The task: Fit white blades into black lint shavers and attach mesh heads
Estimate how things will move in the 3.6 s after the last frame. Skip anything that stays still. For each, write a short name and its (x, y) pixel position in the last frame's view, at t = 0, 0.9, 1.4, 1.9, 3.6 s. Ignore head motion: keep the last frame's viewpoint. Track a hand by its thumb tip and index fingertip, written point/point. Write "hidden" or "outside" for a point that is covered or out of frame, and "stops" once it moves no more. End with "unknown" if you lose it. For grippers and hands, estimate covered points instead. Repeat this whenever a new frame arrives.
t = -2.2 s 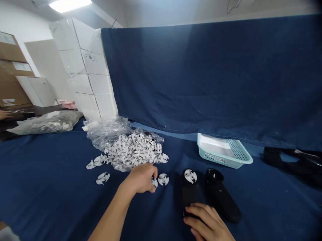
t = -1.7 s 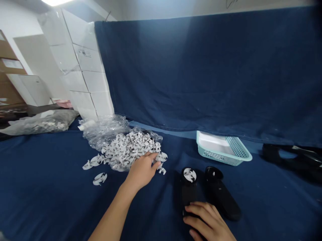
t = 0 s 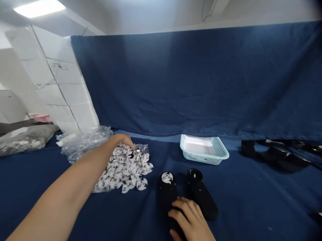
black lint shaver: (169, 197) (169, 197) (169, 197) (169, 197) (155, 220)
round metal mesh head: hidden (121, 133) (165, 165) (168, 180) (165, 193)
left hand: (135, 142)/(133, 141) (128, 134)/(124, 133) (168, 172)/(173, 160) (172, 191)/(173, 175) (169, 218)/(174, 176)
right hand: (173, 225)/(169, 215) (178, 229)/(170, 218) (172, 229)/(168, 217) (176, 230)/(168, 219) (177, 203)/(154, 200)

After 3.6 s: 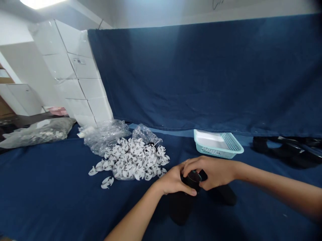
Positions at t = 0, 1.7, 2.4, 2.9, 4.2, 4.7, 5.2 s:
black lint shaver: (184, 199) (189, 198) (187, 202) (190, 200) (188, 227) (193, 218) (195, 205)
round metal mesh head: (194, 177) (193, 175) (195, 177) (196, 176) (210, 210) (203, 190) (201, 180)
right hand: (205, 185)/(185, 181) (198, 183)/(185, 174) (191, 180)/(188, 175) (199, 189)/(188, 174) (212, 233)/(194, 199) (198, 191)/(203, 187) (205, 195)/(197, 182)

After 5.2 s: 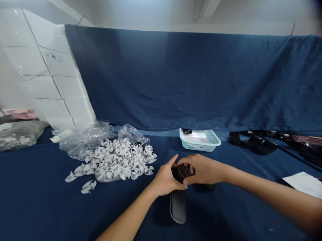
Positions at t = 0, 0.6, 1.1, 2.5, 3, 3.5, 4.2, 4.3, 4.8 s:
black lint shaver: (179, 195) (179, 193) (176, 196) (171, 198) (175, 192) (177, 187) (174, 181) (174, 181) (174, 172)
round metal mesh head: (184, 171) (184, 169) (183, 175) (183, 180) (180, 171) (178, 166) (171, 161) stops
left hand: (188, 190)/(178, 154) (187, 187)/(177, 153) (186, 191)/(177, 155) (186, 199)/(189, 164) (186, 188)/(179, 154) (183, 179)/(169, 149) (179, 172)/(164, 148) (179, 171)/(164, 147) (170, 166)/(161, 144)
right hand: (188, 184)/(181, 173) (180, 175)/(185, 170) (192, 182)/(174, 174) (190, 192)/(173, 179) (179, 186)/(175, 169) (175, 168)/(178, 165) (172, 169)/(164, 157) (174, 170)/(165, 158) (175, 169)/(168, 150)

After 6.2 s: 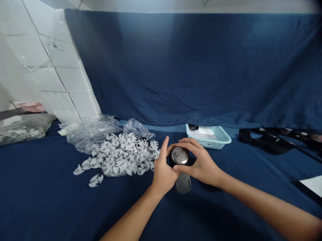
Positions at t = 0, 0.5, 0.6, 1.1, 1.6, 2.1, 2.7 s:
black lint shaver: (182, 173) (181, 169) (181, 162) (175, 163) (175, 159) (174, 161) (186, 175)
round metal mesh head: (180, 155) (181, 144) (180, 145) (177, 146) (175, 148) (169, 145) (184, 157)
left hand: (179, 164)/(167, 138) (175, 151)/(184, 150) (169, 148)/(188, 154) (168, 153)/(182, 158) (167, 151)/(181, 157) (169, 149)/(170, 148) (182, 166)/(191, 167)
right hand: (175, 167)/(175, 147) (172, 150)/(175, 147) (170, 146)/(175, 148) (167, 146)/(173, 149) (168, 144)/(172, 149) (166, 141)/(170, 143) (167, 140)/(170, 140)

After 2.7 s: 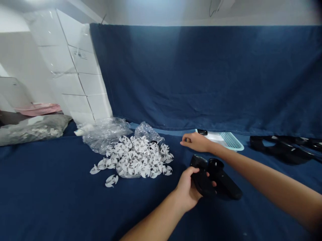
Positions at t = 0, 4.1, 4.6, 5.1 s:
black lint shaver: (202, 132) (203, 129) (203, 130) (208, 168)
right hand: (181, 143)/(184, 144) (205, 130)/(207, 129) (206, 131)/(207, 130) (231, 150)/(222, 151)

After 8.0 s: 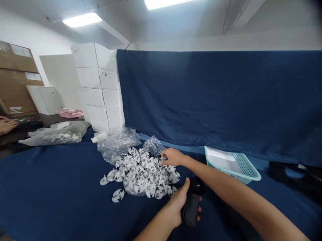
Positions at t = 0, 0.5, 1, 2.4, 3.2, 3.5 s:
black lint shaver: (192, 202) (192, 198) (206, 198) (203, 200) stops
white plastic blade: (164, 159) (201, 164) (232, 181) (213, 187) (215, 190) (217, 192)
left hand: (186, 177)/(199, 191) (188, 175)/(200, 192) (201, 177)/(214, 192) (200, 182)/(204, 186) (204, 185)/(203, 181) (205, 186)/(205, 185)
right hand: (161, 162)/(162, 158) (200, 165)/(196, 160) (236, 175)/(229, 178) (218, 194)/(213, 185) (219, 193)/(216, 187) (221, 196)/(217, 192)

